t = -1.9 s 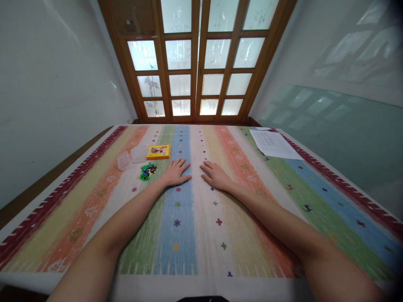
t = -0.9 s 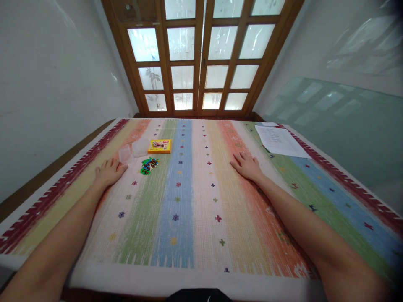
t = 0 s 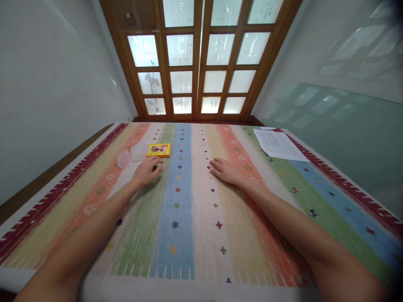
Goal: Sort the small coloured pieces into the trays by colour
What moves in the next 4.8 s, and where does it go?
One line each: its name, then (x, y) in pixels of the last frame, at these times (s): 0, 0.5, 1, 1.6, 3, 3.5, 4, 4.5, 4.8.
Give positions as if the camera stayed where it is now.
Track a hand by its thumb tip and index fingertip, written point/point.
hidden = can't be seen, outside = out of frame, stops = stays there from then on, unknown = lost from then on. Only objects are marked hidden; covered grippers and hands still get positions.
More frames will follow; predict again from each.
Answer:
yellow printed box: (159, 150) (159, 150) (159, 150) (159, 150) (163, 149) (191, 150) (216, 153) stops
frosted plastic case: (139, 151) (139, 151) (139, 151) (139, 151) (143, 149) (166, 145) (184, 150) (197, 156) (198, 155)
left hand: (160, 166)/(163, 164) (190, 173)/(190, 164) (192, 180)/(192, 163) (192, 179)/(192, 163) (148, 153)/(143, 143) (169, 151)/(167, 140) (183, 158)/(189, 146) (198, 163)/(200, 149) (199, 160)/(198, 146)
right hand: (211, 170)/(209, 164) (201, 172)/(198, 164) (197, 179)/(197, 163) (196, 179)/(197, 163) (171, 161)/(168, 151) (197, 162)/(196, 152) (222, 163)/(221, 156) (217, 159)/(214, 151) (217, 160)/(215, 150)

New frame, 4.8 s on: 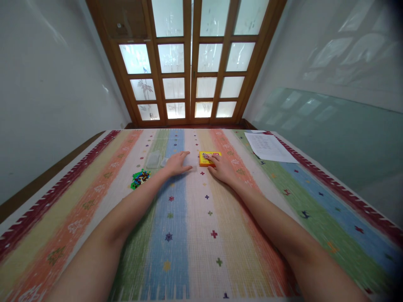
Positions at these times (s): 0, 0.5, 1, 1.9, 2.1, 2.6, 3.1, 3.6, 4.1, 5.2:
frosted plastic case: (190, 162) (192, 159) (226, 151) (228, 159) stops
small clear plastic tray: (153, 159) (153, 159) (156, 157) (167, 163) (167, 163) (169, 163) (163, 162) (155, 159) stops
clear hinged plastic case: (166, 161) (166, 161) (166, 161) (181, 161) (181, 160) (181, 159) (179, 160) (183, 160) (178, 163) (180, 159)
left hand: (191, 167)/(190, 152) (194, 170)/(194, 150) (163, 152)/(157, 146) (158, 164)/(161, 159) (161, 167)/(164, 160) (172, 169)/(170, 161) (179, 172)/(179, 160) (185, 170)/(186, 160) (175, 161)/(177, 159) (168, 161)/(172, 157)
right hand: (209, 166)/(207, 156) (198, 167)/(196, 153) (228, 156)/(228, 148) (183, 168)/(183, 162) (186, 163)/(182, 162) (188, 161)/(184, 159) (188, 159)/(181, 154) (207, 170)/(204, 160) (201, 170)/(198, 162) (191, 163)/(188, 159)

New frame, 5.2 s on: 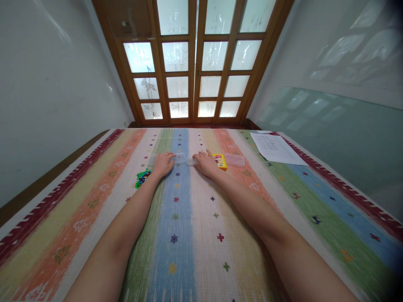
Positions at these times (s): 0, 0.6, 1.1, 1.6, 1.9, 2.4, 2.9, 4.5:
frosted plastic case: (234, 159) (234, 159) (234, 159) (235, 161) (237, 160) (214, 169) (220, 172) (236, 163)
left hand: (173, 160)/(177, 157) (180, 166)/(181, 159) (181, 166)/(182, 157) (202, 175)/(206, 168) (214, 174)/(219, 164) (215, 176)/(209, 155) (218, 182)/(214, 157) (208, 170)/(212, 154)
right hand: (196, 164)/(193, 159) (198, 167)/(196, 159) (205, 165)/(203, 160) (235, 165)/(232, 157) (236, 165)/(233, 156) (218, 174)/(211, 166) (225, 164)/(221, 159) (246, 161)/(247, 162)

